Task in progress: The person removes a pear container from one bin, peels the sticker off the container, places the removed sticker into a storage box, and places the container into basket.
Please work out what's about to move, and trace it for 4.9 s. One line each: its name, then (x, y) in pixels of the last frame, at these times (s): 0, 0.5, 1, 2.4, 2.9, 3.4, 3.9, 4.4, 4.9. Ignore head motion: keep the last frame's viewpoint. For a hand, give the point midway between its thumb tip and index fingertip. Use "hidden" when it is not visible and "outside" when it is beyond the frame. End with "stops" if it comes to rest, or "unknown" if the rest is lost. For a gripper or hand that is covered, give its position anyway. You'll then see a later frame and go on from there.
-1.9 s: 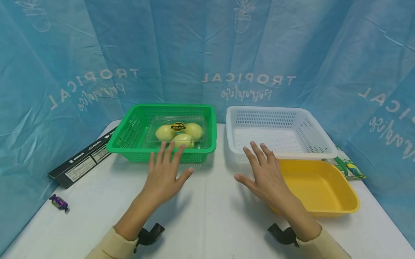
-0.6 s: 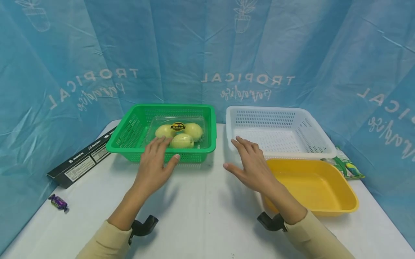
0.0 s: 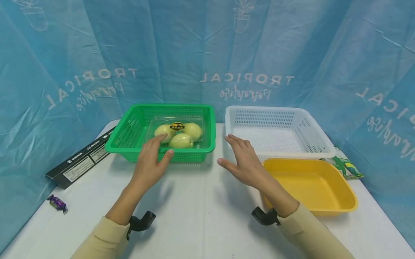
left hand: (166, 142) (162, 138) (156, 135) (147, 123) (145, 122) (148, 122) (149, 124) stops
right hand: (217, 148) (212, 145) (208, 141) (202, 137) stops

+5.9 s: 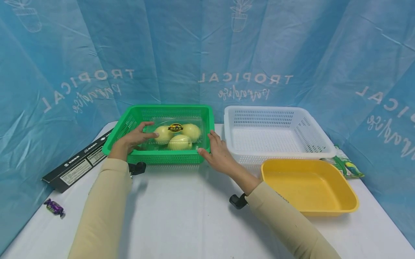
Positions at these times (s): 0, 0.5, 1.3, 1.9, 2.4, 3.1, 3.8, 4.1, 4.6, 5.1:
clear plastic container of pears: (174, 133) (175, 133) (175, 131) (175, 130) (175, 130) (174, 129) (162, 122) (157, 117) (153, 117) (151, 122)
black and gold fruit sticker: (175, 128) (176, 128) (178, 125) (179, 125) (179, 124) (178, 123) (165, 114) (158, 109) (153, 107) (150, 109)
left hand: (153, 128) (152, 126) (150, 123) (151, 120) (152, 119) (149, 117) (133, 109) (125, 105) (114, 105) (106, 109)

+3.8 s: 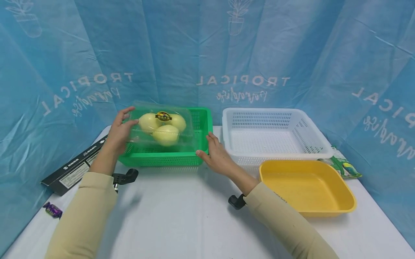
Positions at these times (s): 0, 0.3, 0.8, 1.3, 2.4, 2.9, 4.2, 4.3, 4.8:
clear plastic container of pears: (160, 124) (155, 120) (151, 119) (149, 124) (150, 149) (150, 171) (163, 207) (164, 208) (167, 212)
black and gold fruit sticker: (163, 117) (157, 111) (152, 109) (148, 112) (149, 138) (152, 158) (164, 194) (165, 195) (169, 199)
left hand: (132, 112) (123, 108) (113, 108) (106, 111) (99, 142) (99, 160) (120, 192) (122, 193) (127, 197)

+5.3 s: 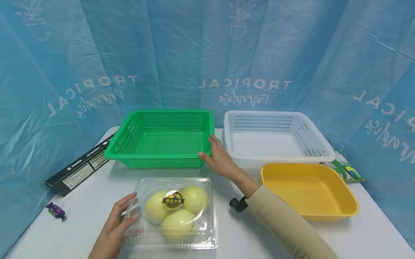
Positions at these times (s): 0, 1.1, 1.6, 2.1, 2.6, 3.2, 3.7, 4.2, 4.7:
clear plastic container of pears: (172, 212) (182, 212) (189, 212) (196, 212) stops
black and gold fruit sticker: (173, 200) (182, 200) (189, 201) (196, 200) stops
left hand: (133, 201) (144, 202) (152, 201) (160, 200) stops
right hand: (200, 144) (202, 146) (203, 147) (203, 149) (203, 149) (203, 156) (196, 171) (193, 187) (191, 195)

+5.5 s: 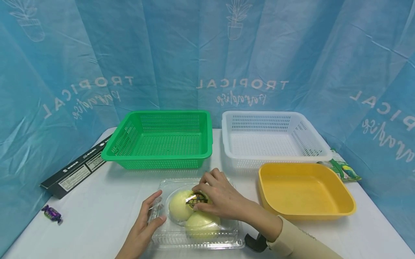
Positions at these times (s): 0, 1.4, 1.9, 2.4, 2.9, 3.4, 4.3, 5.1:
black and gold fruit sticker: (196, 201) (196, 200) (195, 202) (195, 200) (202, 193) (221, 184) (246, 179) (279, 177)
right hand: (189, 199) (191, 201) (193, 199) (194, 199) (201, 193) (220, 183) (244, 179) (276, 177)

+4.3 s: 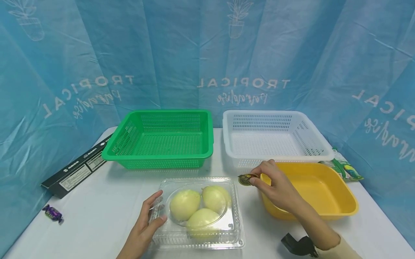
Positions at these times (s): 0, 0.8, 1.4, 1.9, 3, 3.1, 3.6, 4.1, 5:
black and gold fruit sticker: (247, 179) (280, 177) (294, 179) (300, 180) (298, 188) (298, 188) (295, 191) stops
right hand: (245, 179) (277, 177) (292, 179) (297, 179) (295, 190) (293, 190) (290, 191) stops

